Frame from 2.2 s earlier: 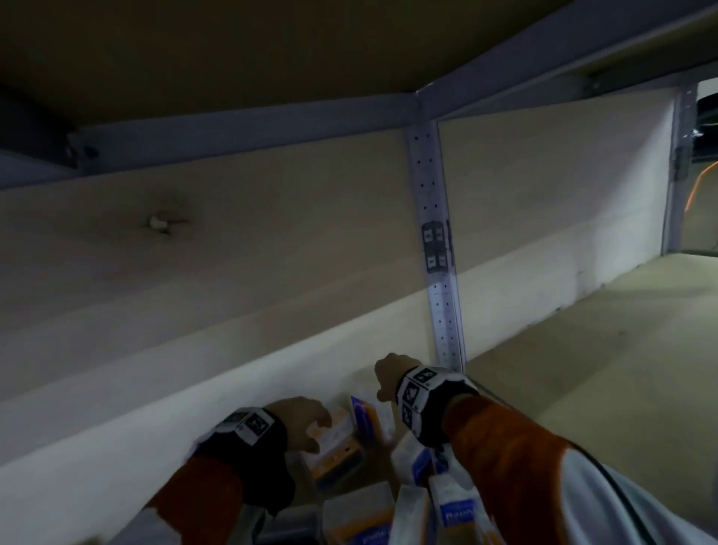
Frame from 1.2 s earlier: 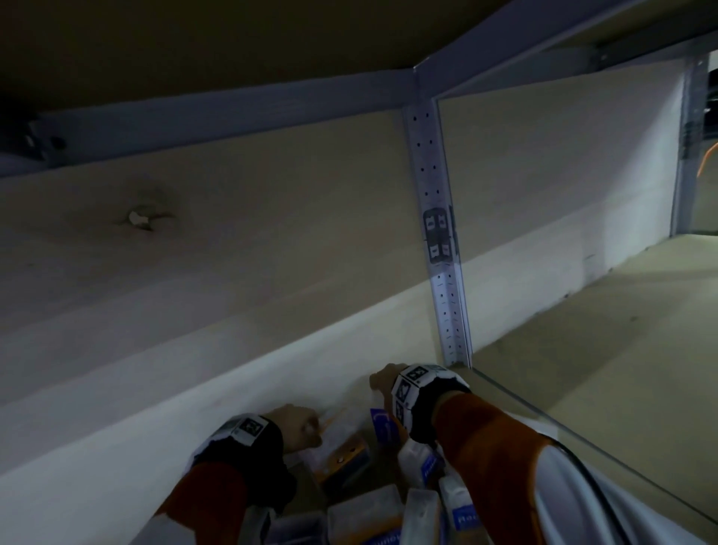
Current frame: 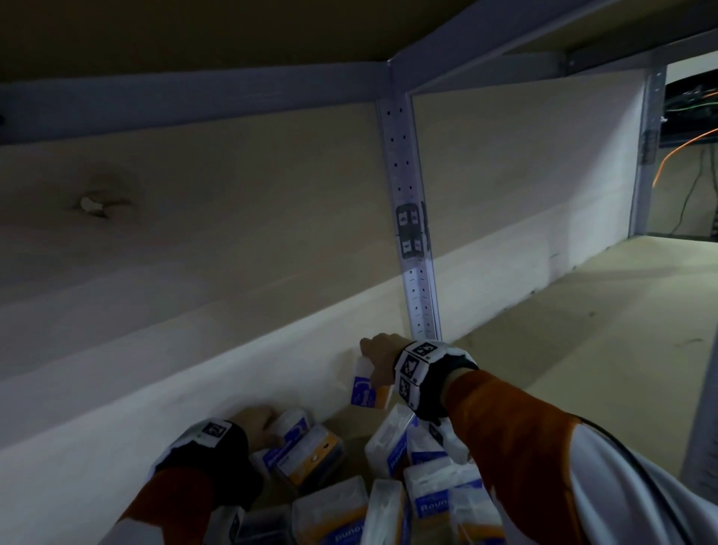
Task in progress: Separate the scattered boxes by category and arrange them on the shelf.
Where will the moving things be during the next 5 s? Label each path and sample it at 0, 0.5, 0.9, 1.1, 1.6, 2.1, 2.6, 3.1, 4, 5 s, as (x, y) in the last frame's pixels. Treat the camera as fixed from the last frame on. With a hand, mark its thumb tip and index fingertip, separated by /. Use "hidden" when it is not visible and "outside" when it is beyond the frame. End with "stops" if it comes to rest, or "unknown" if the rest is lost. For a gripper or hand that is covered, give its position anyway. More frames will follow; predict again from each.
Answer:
white Smooth floss pick box: (284, 436) (278, 439) (262, 427) (245, 443) outside hidden hidden hidden outside outside
white Smooth floss pick box: (369, 385) (375, 375) (376, 386) (366, 404) outside hidden outside outside outside outside
left hand: (282, 431)/(275, 415) (276, 425)/(270, 406) (259, 427)/(251, 380) (240, 449)/(232, 389) outside unknown
right hand: (370, 387)/(366, 356) (375, 378)/(377, 342) (380, 387)/(384, 342) (372, 420)/(380, 361) outside/(277, 514) unknown

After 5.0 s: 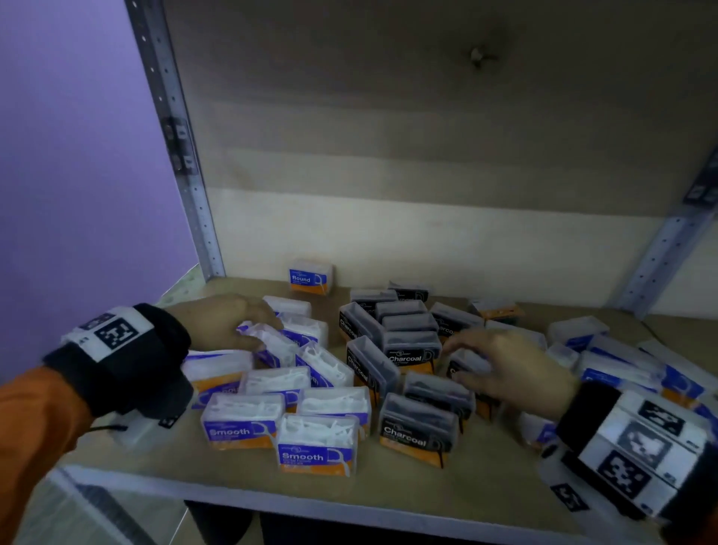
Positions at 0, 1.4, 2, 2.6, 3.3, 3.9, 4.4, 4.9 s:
blue and orange Round floss pick box: (311, 276) hidden (315, 278) (314, 280) (312, 279) (317, 244) (441, 244) (534, 292)
black Charcoal floss pick box: (495, 308) hidden (490, 314) (483, 304) (455, 302) stops

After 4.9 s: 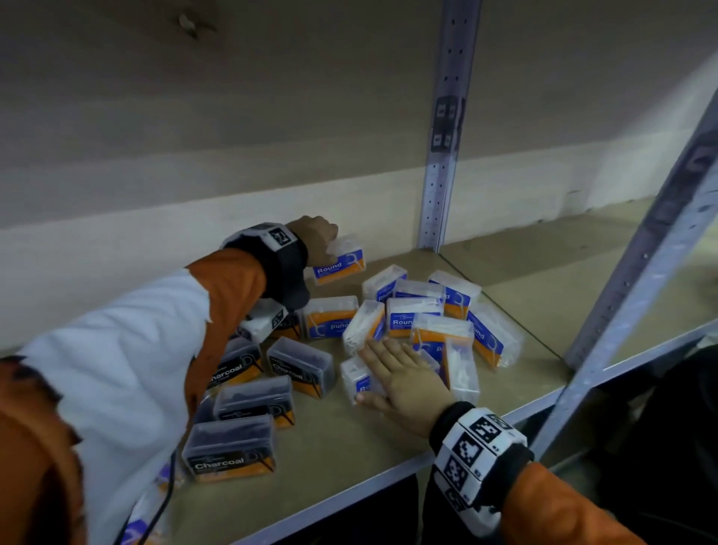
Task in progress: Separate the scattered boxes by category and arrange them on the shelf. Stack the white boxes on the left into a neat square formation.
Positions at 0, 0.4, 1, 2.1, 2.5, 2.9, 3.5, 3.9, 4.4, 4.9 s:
blue and orange Round floss pick box: (338, 260) (354, 273) (356, 284) (349, 285) stops
left hand: (335, 258)/(327, 240) (348, 276)/(337, 262) (344, 298)/(329, 282) (234, 362)/(245, 339) (114, 470)/(131, 417) (122, 484)/(116, 436) (116, 483)/(117, 434) (119, 484)/(119, 436) (83, 484)/(83, 437) (47, 495)/(34, 457)
right hand: (355, 393)/(358, 342) (354, 392)/(356, 342) (352, 392)/(355, 343) (276, 416)/(271, 359) (213, 467)/(205, 395) (226, 455)/(199, 401) (230, 451)/(199, 400) (230, 456)/(201, 400) (98, 544)/(83, 456) outside/(68, 458)

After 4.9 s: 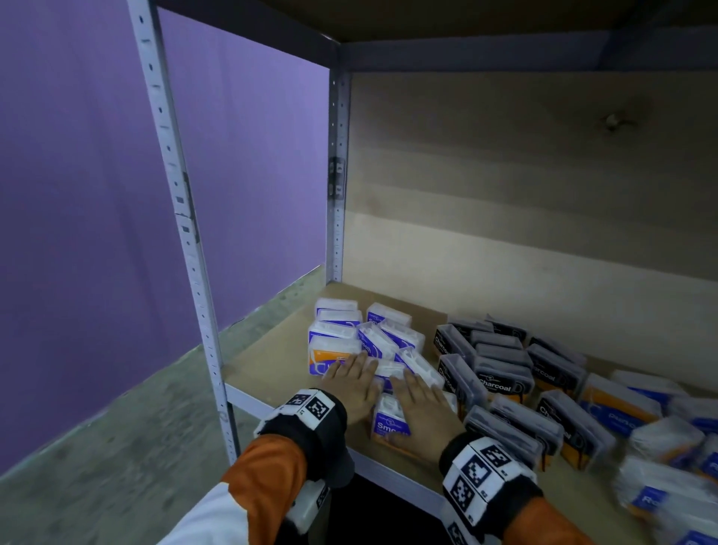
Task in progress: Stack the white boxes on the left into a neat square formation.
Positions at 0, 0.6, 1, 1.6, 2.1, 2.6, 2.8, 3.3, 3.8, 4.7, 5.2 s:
left hand: (377, 381)/(372, 356) (373, 379)/(369, 355) (374, 379)/(369, 355) (374, 379)/(368, 356) (373, 379)/(369, 356) (374, 383)/(370, 357) (371, 379)/(369, 361) (345, 314)/(352, 311) (320, 305)/(334, 290) (332, 294)/(343, 290) (333, 293)/(347, 287)
right hand: (378, 431)/(389, 369) (375, 431)/(385, 369) (375, 431)/(386, 370) (374, 430)/(386, 368) (374, 431)/(385, 370) (385, 408)/(386, 358) (395, 374)/(392, 347) (398, 317)/(401, 311) (386, 315)/(390, 303) (397, 311)/(405, 304) (394, 314)/(403, 312)

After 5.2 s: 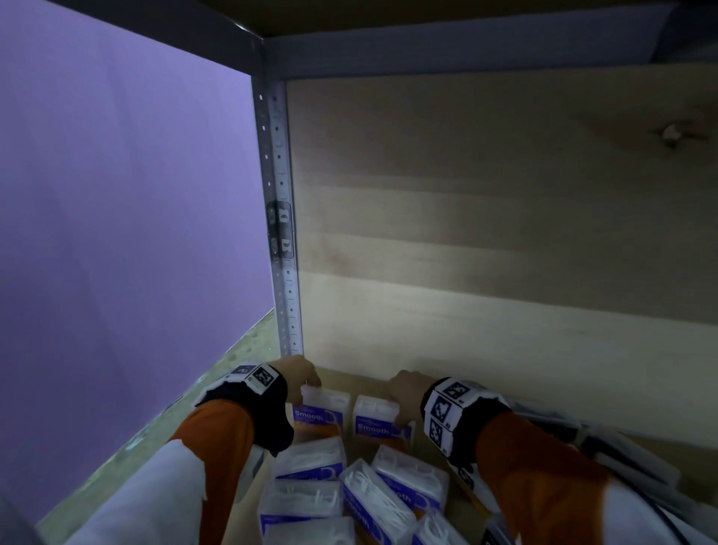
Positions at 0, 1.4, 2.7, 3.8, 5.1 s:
white Smooth floss pick box: (310, 460) (310, 460) (310, 457) (309, 432) (313, 424)
white Smooth floss pick box: (411, 476) (411, 476) (401, 467) (368, 442) (370, 437)
left hand: (301, 397)/(319, 378) (303, 402)/(320, 375) (306, 454)/(312, 427) (304, 425)/(320, 400) (308, 421)/(324, 390)
right hand: (396, 420)/(406, 412) (386, 423)/(396, 408) (419, 468)/(412, 435) (385, 448)/(394, 438) (390, 450)/(389, 412)

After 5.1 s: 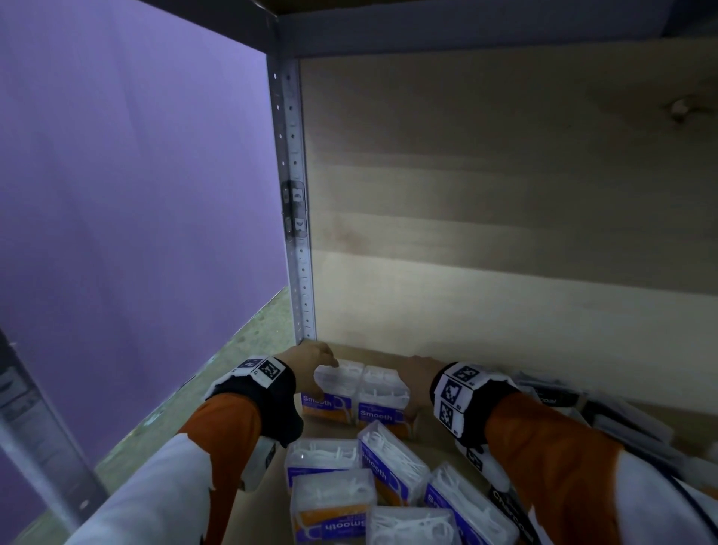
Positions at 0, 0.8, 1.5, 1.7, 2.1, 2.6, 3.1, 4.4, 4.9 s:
white Smooth floss pick box: (323, 457) (323, 457) (326, 455) (325, 453) (324, 451) (321, 442) (319, 419) (320, 418) (339, 413)
white Smooth floss pick box: (394, 462) (394, 462) (389, 461) (389, 461) (391, 453) (389, 442) (381, 432) stops
left hand: (324, 390)/(338, 362) (322, 390)/(336, 360) (317, 457)/(329, 431) (314, 455)/(328, 429) (309, 450)/(323, 424) (305, 437)/(319, 415) (301, 416)/(321, 390) (311, 406)/(333, 377) (338, 465)/(348, 445)
right hand: (402, 415)/(400, 382) (396, 412)/(403, 381) (391, 470)/(416, 445) (395, 469)/(412, 447) (404, 451)/(418, 433) (404, 446)/(408, 420) (393, 437)/(394, 406) (398, 429)/(394, 396) (448, 483)/(451, 464)

